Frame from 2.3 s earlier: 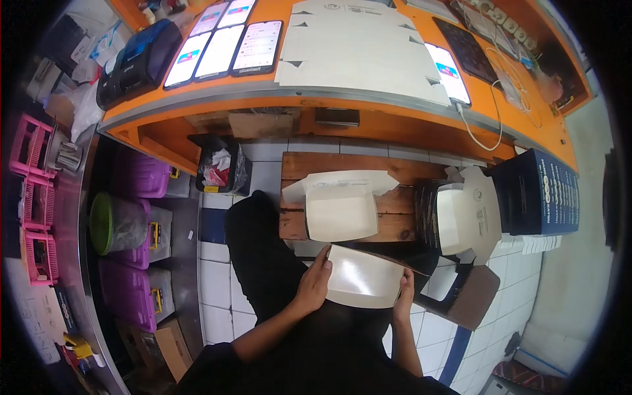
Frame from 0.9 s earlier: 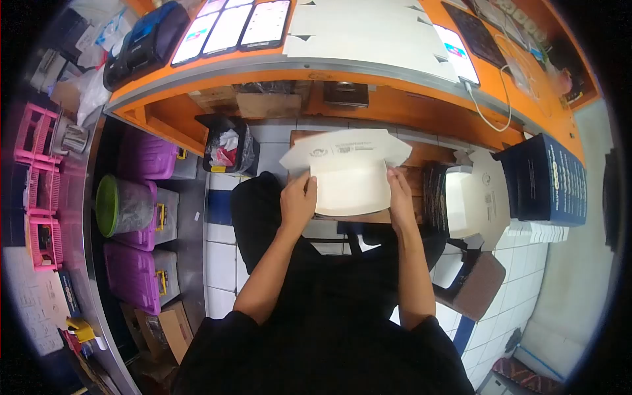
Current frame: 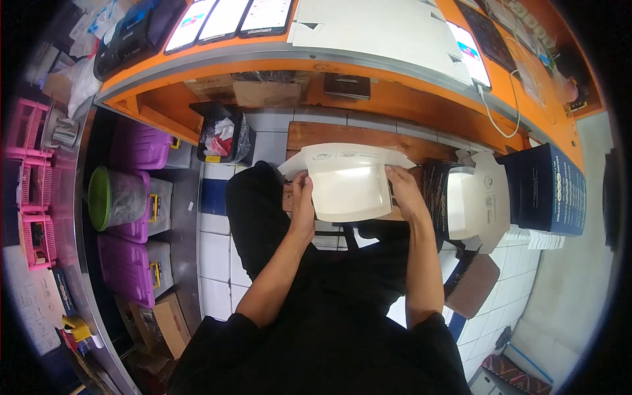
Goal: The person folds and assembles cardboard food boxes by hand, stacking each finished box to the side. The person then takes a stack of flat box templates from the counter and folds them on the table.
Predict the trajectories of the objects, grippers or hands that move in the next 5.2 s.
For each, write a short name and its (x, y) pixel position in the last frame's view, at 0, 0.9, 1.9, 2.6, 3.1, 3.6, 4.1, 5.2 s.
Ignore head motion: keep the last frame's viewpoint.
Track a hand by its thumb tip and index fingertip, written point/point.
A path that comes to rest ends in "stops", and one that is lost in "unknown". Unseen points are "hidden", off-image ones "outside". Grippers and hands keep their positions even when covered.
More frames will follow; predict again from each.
open cardboard food box: (350, 188) (349, 187) (348, 182) (341, 177) (341, 177) hidden hidden hidden
open cardboard food box: (471, 202) (471, 202) (471, 202) (419, 244) (383, 231) (353, 174) (353, 180) (353, 182)
left hand: (307, 177)/(311, 170) (309, 174)/(312, 176) (311, 187)/(301, 172) (380, 237)/(372, 204) (330, 216)/(334, 202) (312, 168)/(312, 166) (300, 168)/(312, 158) (316, 171)/(313, 164)
right hand: (388, 166)/(380, 168) (387, 162)/(379, 167) (410, 199)/(427, 188) (403, 266)/(403, 254) (439, 239)/(430, 220) (397, 171)/(390, 162) (395, 173)/(386, 169) (392, 166)/(386, 168)

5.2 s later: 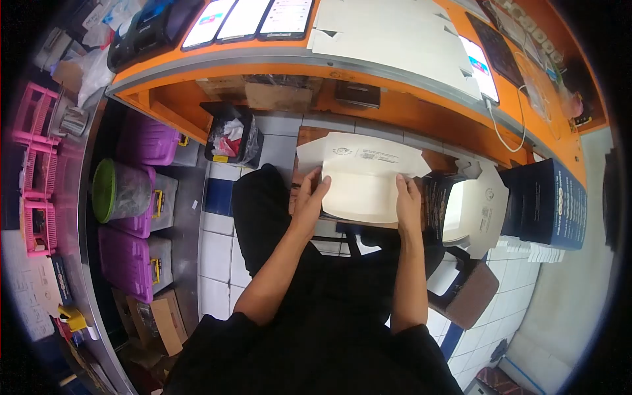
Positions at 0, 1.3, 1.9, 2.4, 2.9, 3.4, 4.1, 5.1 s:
stack of nested blue food boxes: (359, 199) (352, 203) (354, 201) (332, 211) (352, 232) (351, 245) (348, 249) (342, 251)
left hand: (326, 177)/(323, 169) (310, 175)/(320, 182) (326, 181)/(322, 183) (278, 182)/(308, 185) (307, 188)/(309, 186) (343, 232)/(344, 224) (335, 243)/(335, 235) (342, 231)/(338, 220)
right hand: (400, 175)/(394, 177) (371, 201)/(381, 184) (368, 193)/(376, 188) (355, 236)/(382, 200) (387, 227)/(384, 225) (369, 244)/(370, 237) (374, 253)/(373, 247) (369, 255)/(369, 245)

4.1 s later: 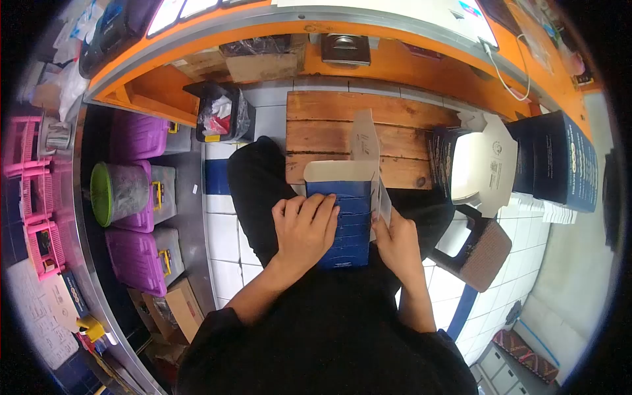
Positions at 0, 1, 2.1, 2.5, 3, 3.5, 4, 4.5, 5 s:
stack of nested blue food boxes: (344, 215) (340, 219) (355, 168) (364, 179) (364, 178) (360, 177) (360, 173) stops
left hand: (332, 209)/(331, 200) (338, 196)/(333, 184) (298, 144)/(307, 146) (321, 159)/(325, 158) (331, 165)/(330, 166) (321, 167)/(327, 172) (318, 155)/(318, 151) (325, 168)/(330, 154) (328, 165)/(330, 145)
right hand: (378, 217)/(376, 210) (372, 219)/(371, 209) (402, 155)/(393, 156) (392, 167)/(393, 160) (386, 160)/(390, 159) (385, 176)/(387, 168) (388, 171)/(402, 157) (330, 190)/(329, 170) (335, 183)/(341, 160)

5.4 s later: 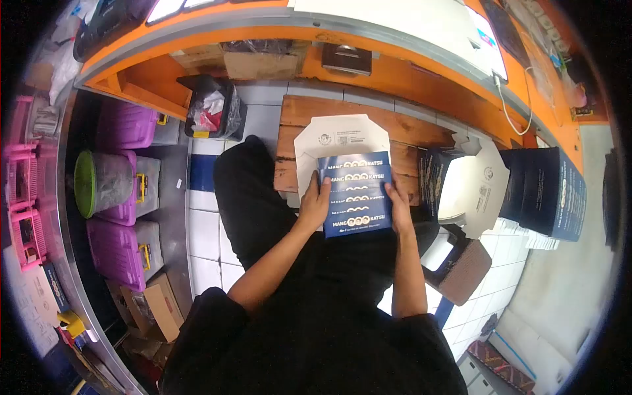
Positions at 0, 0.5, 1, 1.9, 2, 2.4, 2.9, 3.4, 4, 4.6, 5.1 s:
stack of nested blue food boxes: (354, 190) (397, 204) (419, 204) (408, 183) (393, 172) (376, 151) (411, 192) (399, 186) (418, 193) stops
open cardboard food box: (468, 190) (468, 190) (468, 190) (468, 190) (468, 190) (468, 190) (468, 190) (468, 190) (477, 187) (419, 209) (430, 257)
left hand: (327, 179)/(314, 173) (374, 175)/(370, 168) (372, 179)/(372, 173) (345, 141)/(331, 133) (320, 152)/(308, 146) (331, 151)/(321, 154) (304, 141)/(323, 145) (309, 161)/(311, 140) (281, 184)/(269, 167) (359, 182)/(365, 150) (326, 281)/(352, 167)
right hand: (385, 185)/(388, 171) (380, 186)/(385, 177) (380, 186)/(383, 178) (380, 185)/(385, 178) (379, 183)/(383, 179) (376, 171)/(376, 179) (391, 188)/(392, 170) (403, 179)/(383, 166) (442, 206)/(446, 195) (479, 272)/(495, 232) (541, 255)/(518, 191)

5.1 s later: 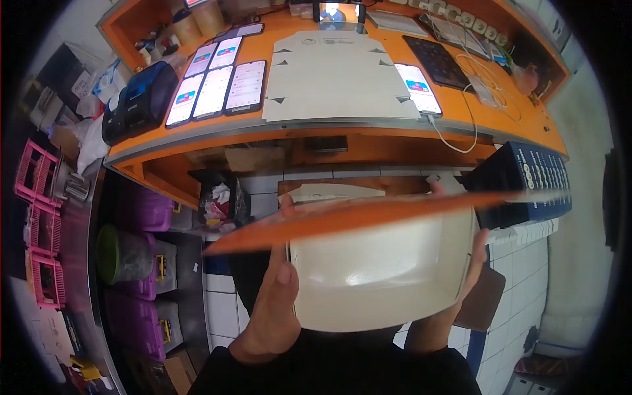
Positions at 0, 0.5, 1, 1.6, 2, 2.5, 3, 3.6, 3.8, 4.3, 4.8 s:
stack of nested blue food boxes: (331, 194) (331, 194) (331, 194) hidden hidden hidden hidden (328, 233) (331, 234) (320, 233) (331, 264)
open cardboard food box: (375, 262) (361, 247) (381, 272) (336, 226) (337, 228) (336, 233) (336, 229) (336, 229) (336, 230) hidden hidden
left hand: (281, 256)/(300, 211) (313, 248)/(296, 216) (340, 255)/(332, 240) (298, 214)/(302, 213) (292, 221)/(303, 215) (296, 220)/(300, 214) (300, 216)/(301, 218) (311, 250)/(301, 228) (310, 251)/(301, 228) (286, 233)/(295, 232) (301, 258)/(302, 274)
right hand: (486, 231)/(445, 194) (412, 240)/(422, 202) (428, 260)/(432, 244) (376, 217)/(373, 217) (373, 218)/(370, 212) (373, 211)/(369, 214) (370, 208)/(367, 213) (371, 245)/(369, 229) (368, 252)/(369, 229) (352, 260)/(364, 222) (343, 266)/(357, 241)

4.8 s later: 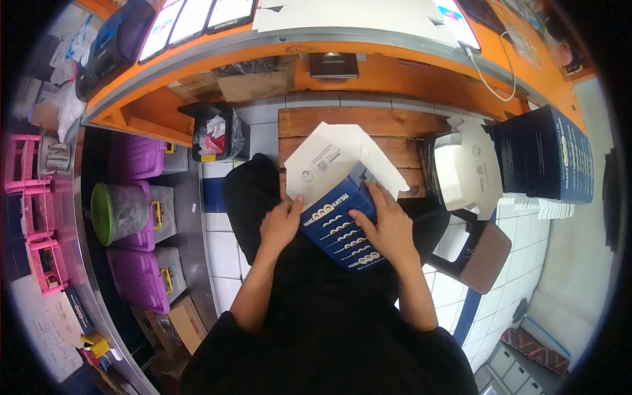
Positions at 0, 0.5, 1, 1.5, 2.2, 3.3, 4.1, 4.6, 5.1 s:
stack of nested blue food boxes: (344, 219) (353, 214) (355, 216) (348, 219) (371, 217) (347, 170) stops
left hand: (304, 199)/(305, 216) (341, 190)/(334, 203) (342, 209)/(342, 203) (331, 198)/(332, 199) (322, 181)/(332, 190) (318, 141)/(307, 138) (316, 132)/(321, 135) (302, 144)/(311, 144) (310, 138)/(316, 137)
right hand: (354, 213)/(371, 183) (342, 223)/(361, 188) (342, 223)/(359, 189) (354, 217)/(371, 186) (402, 212)/(410, 197) (374, 147)/(372, 150) (372, 148)/(373, 150) (378, 148)/(384, 147) (326, 184)/(333, 157)

